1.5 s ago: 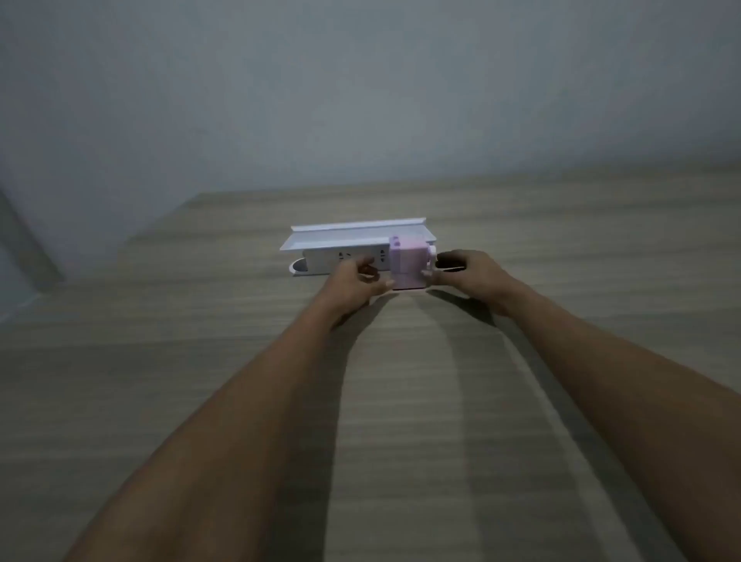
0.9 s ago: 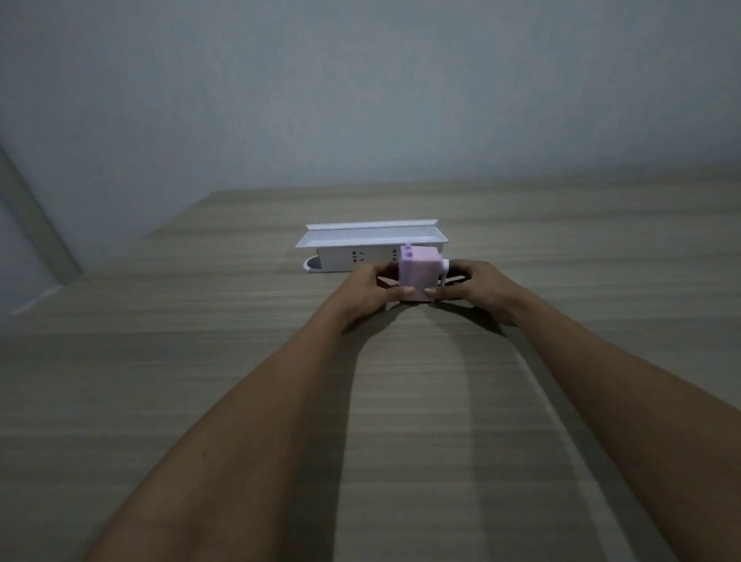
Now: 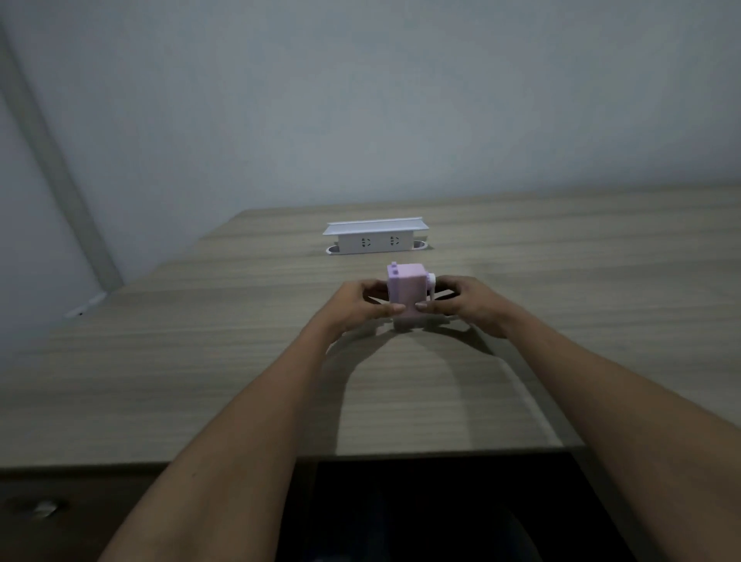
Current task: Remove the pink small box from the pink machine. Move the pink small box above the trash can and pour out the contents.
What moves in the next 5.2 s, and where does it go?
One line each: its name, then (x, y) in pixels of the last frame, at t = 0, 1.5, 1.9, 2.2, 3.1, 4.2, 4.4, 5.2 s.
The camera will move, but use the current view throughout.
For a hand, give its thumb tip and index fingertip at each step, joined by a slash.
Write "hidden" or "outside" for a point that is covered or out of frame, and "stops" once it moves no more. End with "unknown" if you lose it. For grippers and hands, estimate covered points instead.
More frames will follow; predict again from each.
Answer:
pink pencil sharpener machine: (409, 289) (413, 304) stops
small pink shavings box: hidden (358, 276) (453, 230) (574, 222) outside outside outside outside
left hand: (401, 310)/(397, 291) (351, 289)/(349, 272) (443, 243)/(439, 223) (564, 233)/(559, 212) outside outside outside outside
right hand: (419, 309)/(418, 290) (427, 289)/(431, 265) (469, 233)/(465, 217) (600, 229)/(589, 211) outside outside outside outside

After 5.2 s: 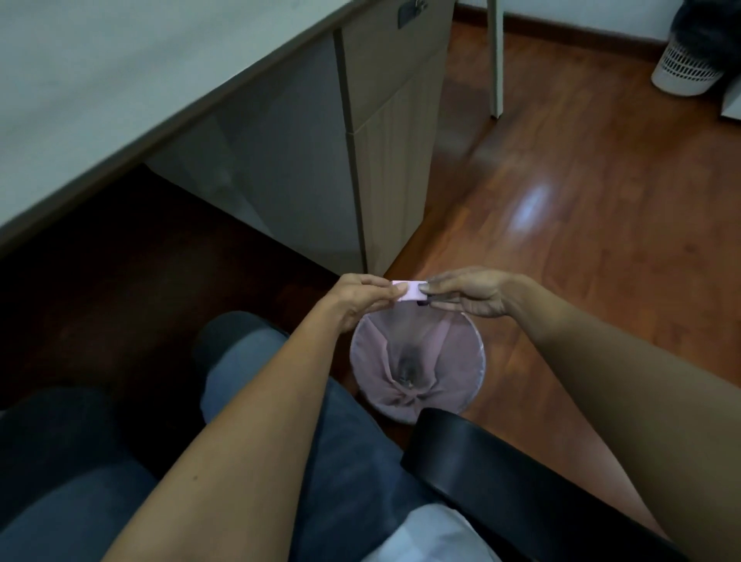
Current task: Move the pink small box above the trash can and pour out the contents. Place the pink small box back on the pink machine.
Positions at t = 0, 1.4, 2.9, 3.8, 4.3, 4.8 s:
small pink shavings box: (409, 291) outside outside outside hidden hidden
left hand: (404, 294)/(394, 293) outside outside outside outside outside
right hand: (430, 295)/(425, 290) outside outside outside outside outside

